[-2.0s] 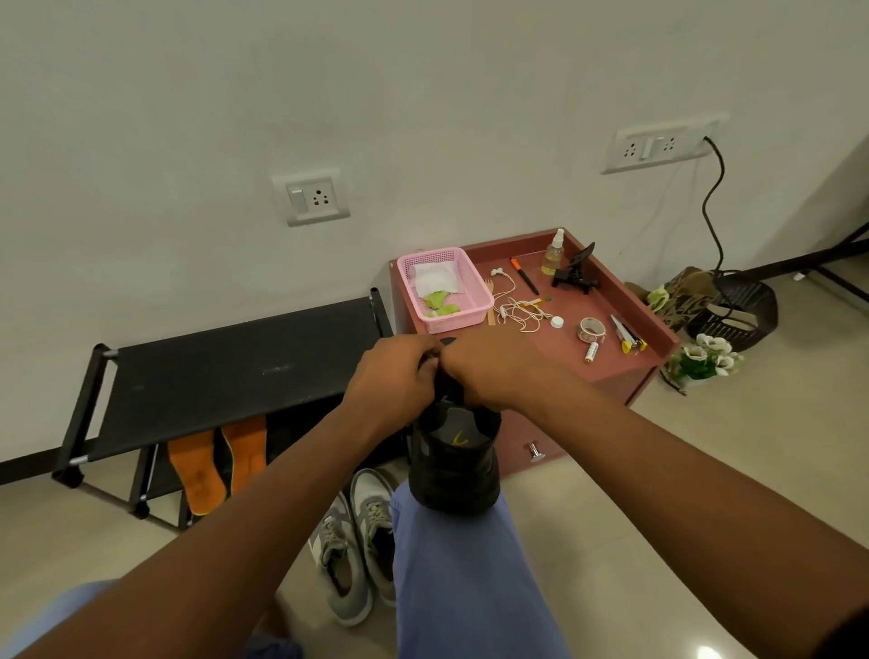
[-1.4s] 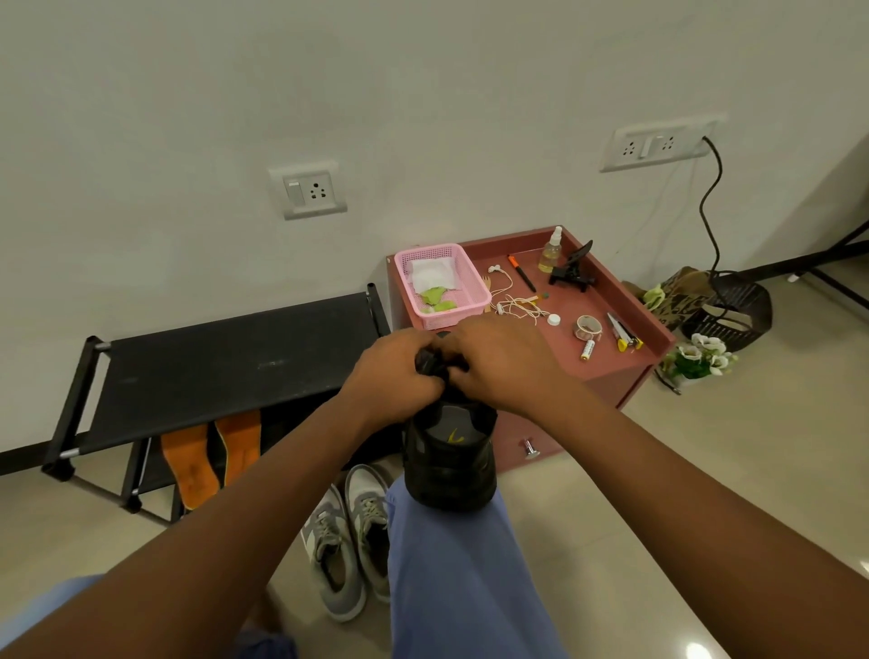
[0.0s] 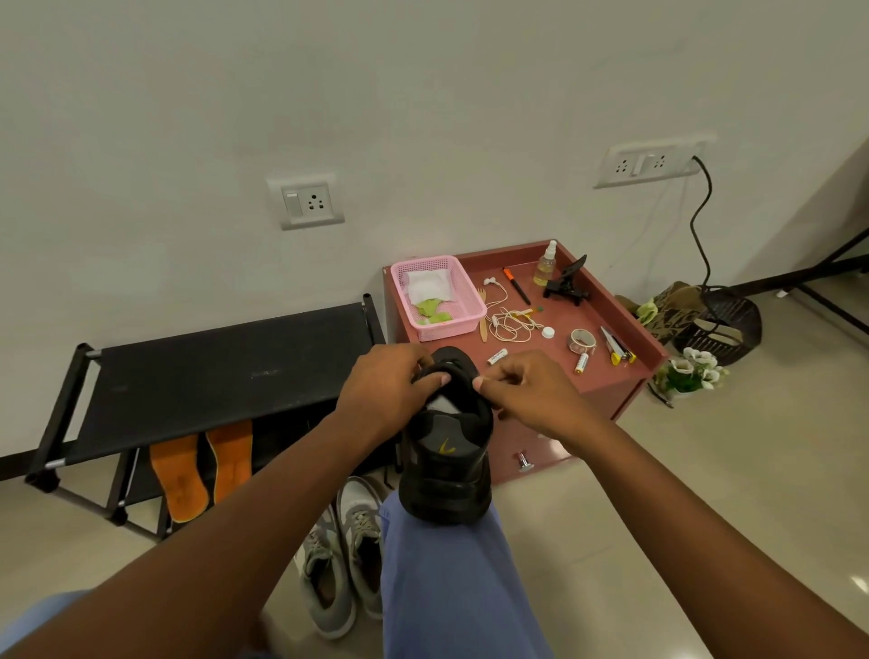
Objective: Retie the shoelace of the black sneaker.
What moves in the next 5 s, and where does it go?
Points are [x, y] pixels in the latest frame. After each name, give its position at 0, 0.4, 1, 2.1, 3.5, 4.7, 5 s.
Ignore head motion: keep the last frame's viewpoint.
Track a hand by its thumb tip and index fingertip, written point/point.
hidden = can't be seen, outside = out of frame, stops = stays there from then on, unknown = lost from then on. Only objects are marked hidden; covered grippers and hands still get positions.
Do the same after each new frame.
black sneaker: [445, 438] [447, 437] [447, 436] [467, 439] [443, 445] [448, 438] [451, 436]
left hand: [446, 371]/[433, 371] [437, 374]/[435, 379] [396, 365]/[394, 380] [435, 322]/[461, 332] [452, 408]/[463, 394] [423, 371]/[456, 377] [453, 342]/[464, 373]
right hand: [476, 381]/[476, 389] [487, 380]/[487, 393] [513, 384]/[509, 399] [466, 345]/[456, 335] [442, 320]/[422, 322] [473, 324]/[459, 322] [469, 385]/[451, 385]

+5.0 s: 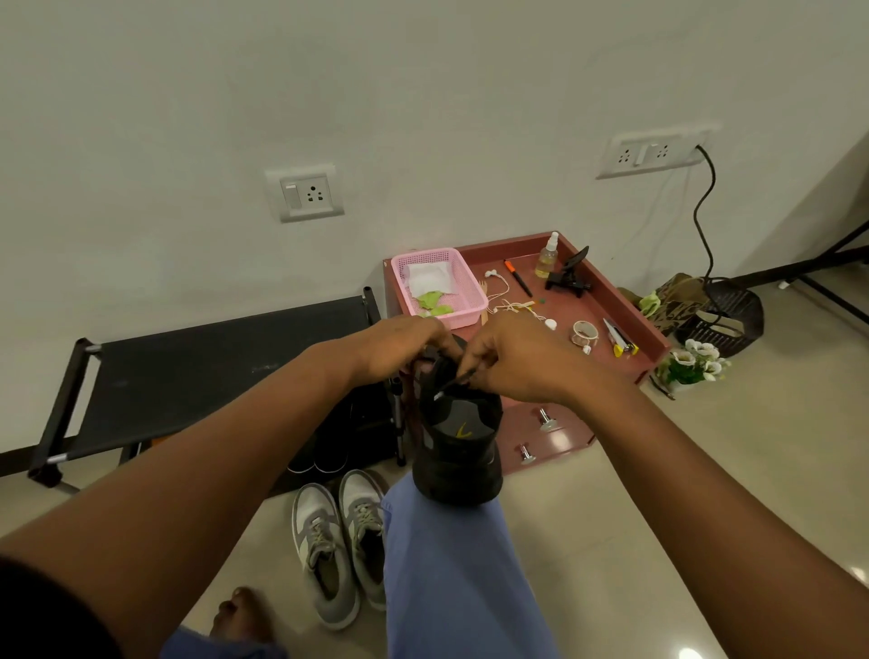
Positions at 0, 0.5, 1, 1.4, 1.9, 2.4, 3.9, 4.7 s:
left hand: [456, 333]/[467, 365] [410, 366]/[458, 362] [441, 374]/[461, 369] [440, 373]/[463, 360] [443, 379]/[467, 363] [443, 370]/[465, 364] stops
right hand: [472, 377]/[454, 377] [448, 381]/[441, 380] [476, 386]/[438, 386] [492, 347]/[483, 334] [496, 358]/[474, 355] [466, 372]/[486, 351] [503, 335]/[493, 334] [461, 371]/[459, 367]

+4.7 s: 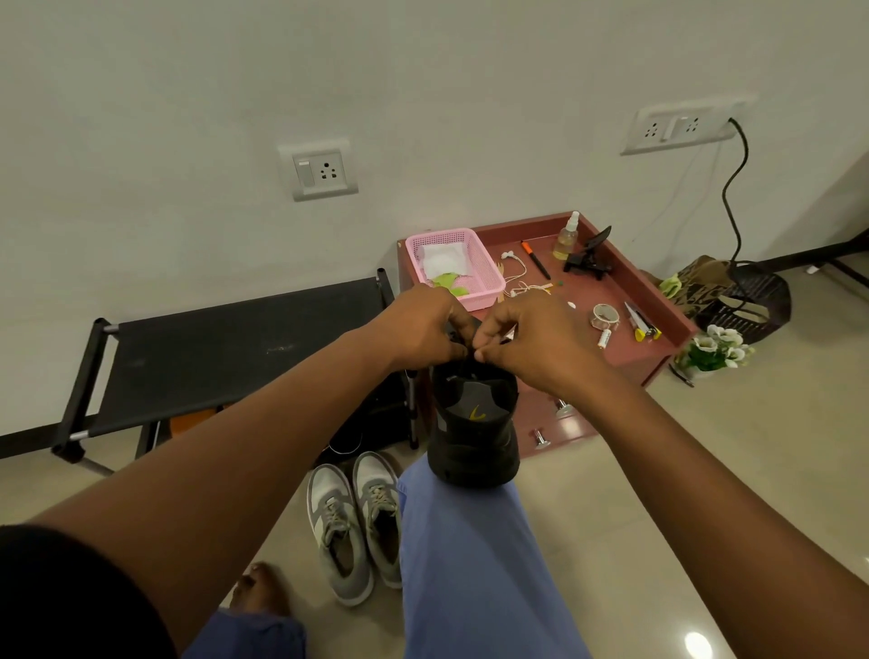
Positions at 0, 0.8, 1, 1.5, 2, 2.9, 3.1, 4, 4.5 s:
black sneaker: [474, 412] [473, 411] [473, 411] [473, 412] [474, 411] [316, 371] [142, 384] [76, 583] [75, 606]
left hand: [465, 352]/[478, 347] [461, 347]/[479, 344] [460, 349]/[474, 341] [465, 357]/[480, 329] [477, 339]/[478, 331] [266, 303]/[266, 284] [82, 338]/[63, 318] [84, 599]/[54, 586] [65, 656]/[64, 638]
right hand: [481, 353]/[479, 348] [495, 353]/[488, 345] [485, 357]/[490, 334] [479, 350]/[487, 344] [489, 337]/[496, 331] [319, 305]/[342, 317] [130, 318]/[155, 323] [107, 571]/[109, 566] [104, 616]/[85, 612]

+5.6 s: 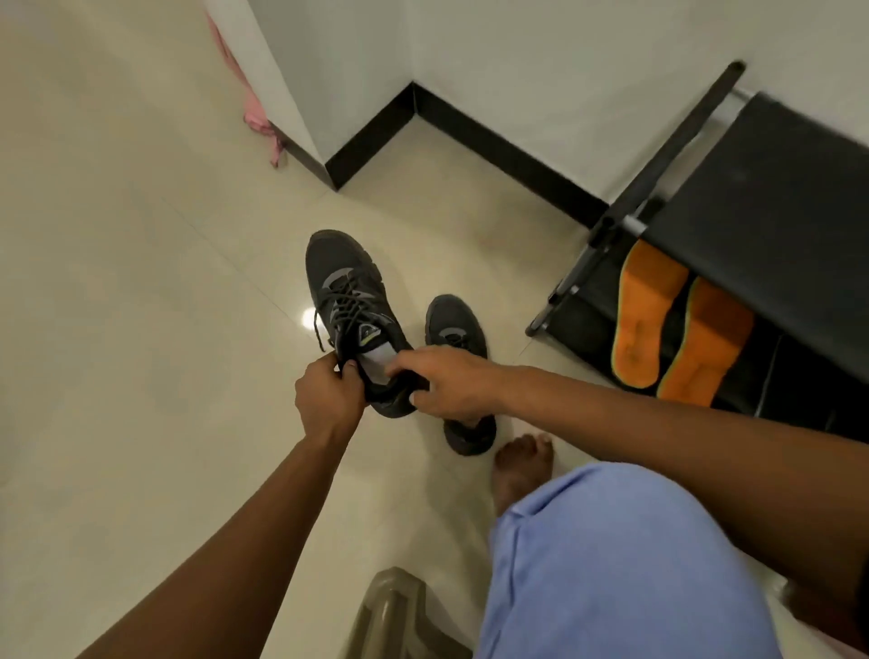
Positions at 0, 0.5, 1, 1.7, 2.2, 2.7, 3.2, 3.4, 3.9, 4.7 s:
black sneaker: [357, 323] [597, 216] outside outside outside outside outside outside outside outside
left hand: [349, 364]/[360, 369] [633, 234]/[634, 296] unknown
right hand: [415, 396]/[390, 374] outside unknown

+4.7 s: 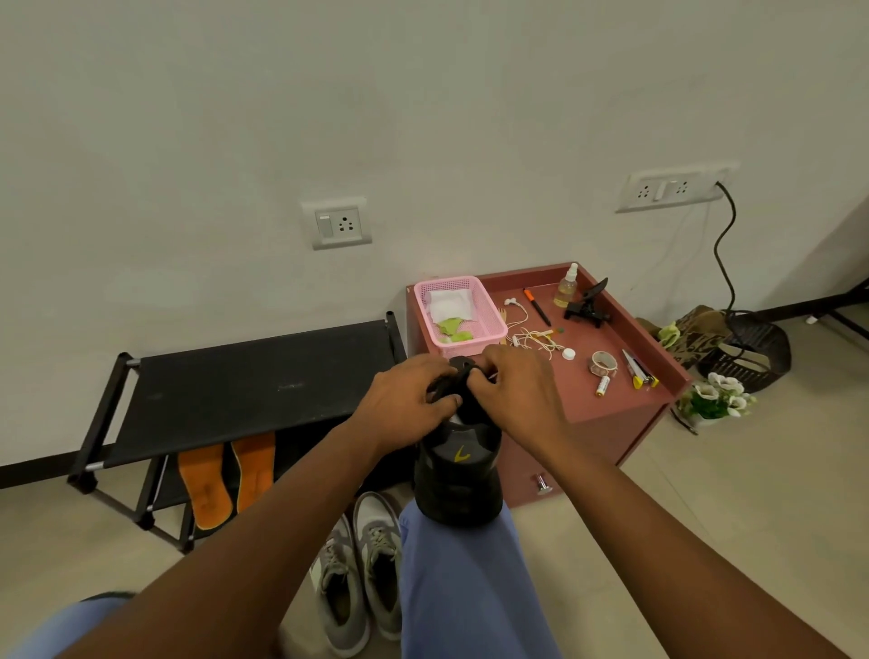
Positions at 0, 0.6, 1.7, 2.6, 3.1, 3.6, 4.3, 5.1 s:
left hand: [458, 394]/[460, 372] [464, 374]/[462, 351] [443, 357]/[437, 354] [449, 376]/[464, 298] [460, 376]/[444, 346] [438, 366]/[445, 373] [401, 368]/[407, 386] [446, 331]/[449, 311]
right hand: [480, 372]/[486, 385] [469, 366]/[475, 375] [490, 366]/[483, 376] [441, 351]/[449, 365] [450, 339]/[454, 351] [482, 364]/[473, 344] [508, 371]/[500, 355] [448, 337]/[458, 354]

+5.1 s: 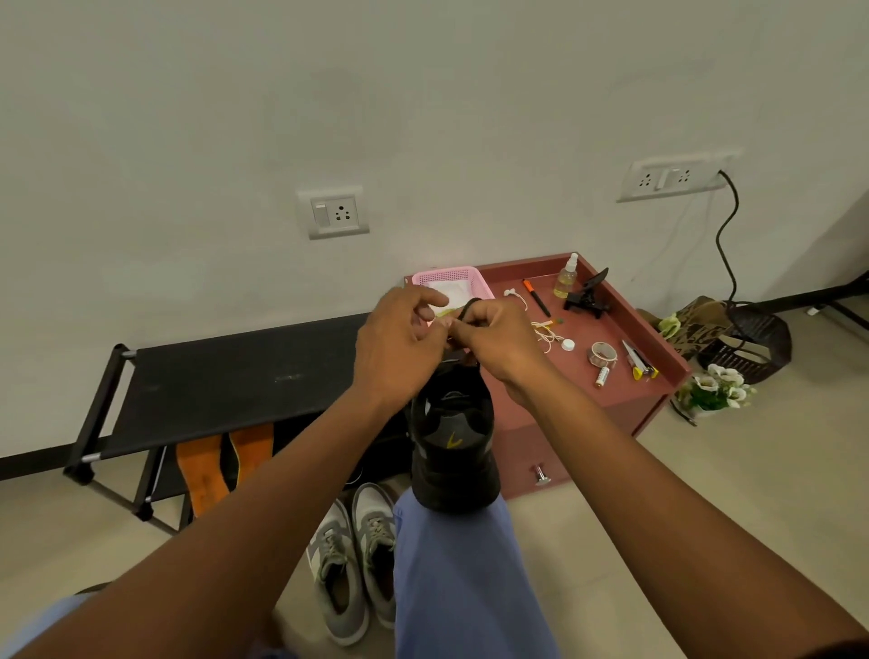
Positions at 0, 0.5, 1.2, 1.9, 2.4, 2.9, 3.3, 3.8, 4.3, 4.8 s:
left hand: [443, 320]/[446, 300] [458, 383]/[455, 339] [469, 406]/[462, 383] [464, 357]/[458, 361] [445, 350]/[466, 356] [445, 351]/[464, 358] [449, 347]/[462, 358] [468, 358]/[460, 358] [444, 358]/[466, 358] [473, 366]/[448, 372]
right hand: [445, 326]/[456, 344] [468, 283]/[469, 283] [462, 296]/[462, 280] [470, 351]/[466, 345] [466, 398]/[446, 402] [457, 402]/[449, 398] [465, 387]/[463, 386] [485, 370]/[482, 364] [472, 396]/[457, 398] [481, 382]/[486, 364]

